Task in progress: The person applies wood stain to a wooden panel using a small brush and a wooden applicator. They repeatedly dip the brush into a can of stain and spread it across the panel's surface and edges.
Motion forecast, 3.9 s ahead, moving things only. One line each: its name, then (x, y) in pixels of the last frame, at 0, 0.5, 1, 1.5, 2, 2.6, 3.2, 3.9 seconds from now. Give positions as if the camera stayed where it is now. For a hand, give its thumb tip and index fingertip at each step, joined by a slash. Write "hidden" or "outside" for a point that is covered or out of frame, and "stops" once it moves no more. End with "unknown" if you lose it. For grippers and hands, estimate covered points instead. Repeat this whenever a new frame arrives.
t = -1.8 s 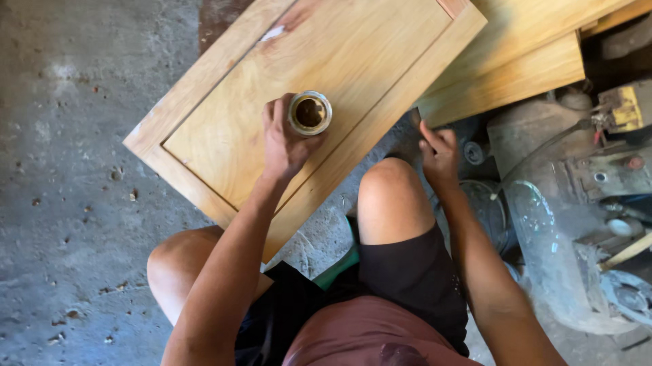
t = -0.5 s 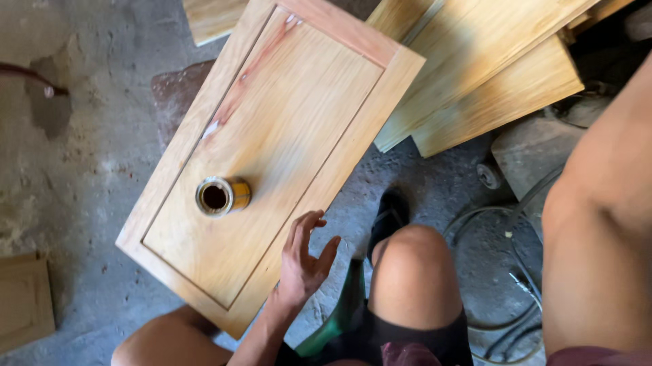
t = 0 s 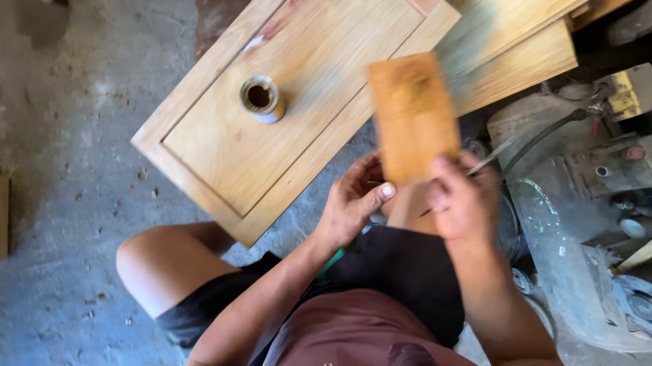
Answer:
small wooden palette board with putty: (413, 118) (220, 195) (225, 200) (225, 198) (147, 190) (76, 172) (92, 165) (104, 163)
thin metal blade applicator: (471, 172) (307, 187) (251, 205) (242, 210) (214, 207) (162, 123) (175, 122) (168, 125)
left hand: (389, 190)/(387, 157) (244, 230)/(243, 220) (231, 237)/(230, 222) (233, 237)/(232, 222) (166, 227)/(166, 210) (66, 179)/(72, 175) (83, 172)/(92, 169) (76, 161)/(95, 173)
right hand: (443, 165)/(447, 171) (320, 195)/(313, 184) (266, 209)/(250, 203) (258, 216)/(241, 208) (227, 204)/(213, 200) (181, 123)/(161, 121) (193, 121)/(174, 120) (185, 129)/(166, 122)

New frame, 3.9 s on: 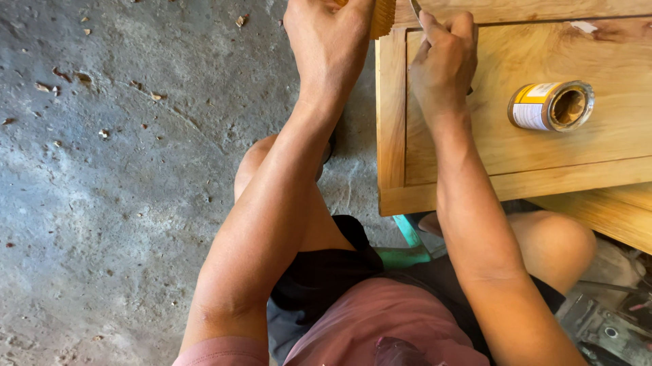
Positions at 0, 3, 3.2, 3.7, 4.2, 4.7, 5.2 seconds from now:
small wooden palette board with putty: (380, 14) hidden hidden (385, 23) (384, 21) outside outside
thin metal blade applicator: (419, 14) (415, 25) (441, 23) (494, 18) (476, 18) (461, 17) (526, 13)
right hand: (429, 37)/(423, 10) (438, 33)/(433, 22) unknown

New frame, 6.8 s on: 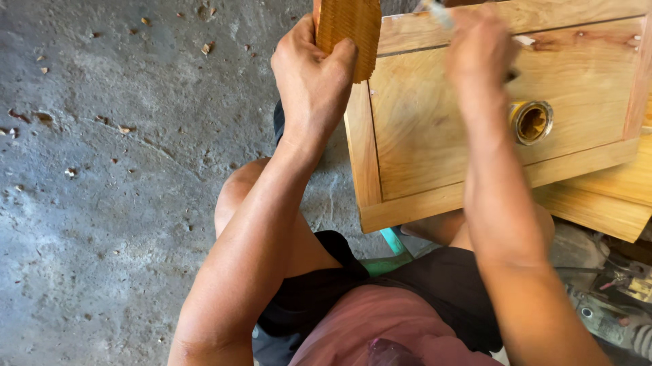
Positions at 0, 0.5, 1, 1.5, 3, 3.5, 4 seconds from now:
small wooden palette board with putty: (350, 30) (348, 30) (347, 39) (355, 48) hidden (446, 57) (460, 60)
thin metal blade applicator: (444, 17) (478, 13) (415, 93) (389, 107) (502, 104) (521, 104) (503, 80)
left hand: (339, 40)/(337, 33) (337, 40)/(337, 25) (333, 36)/(325, 33) (336, 25)/(326, 56) unknown
right hand: (466, 23)/(456, 9) (487, 15)/(484, 6) (420, 102)/(420, 91) (399, 124)/(395, 105) (512, 128)/(511, 107) (526, 124)/(529, 106) (510, 108)/(515, 88)

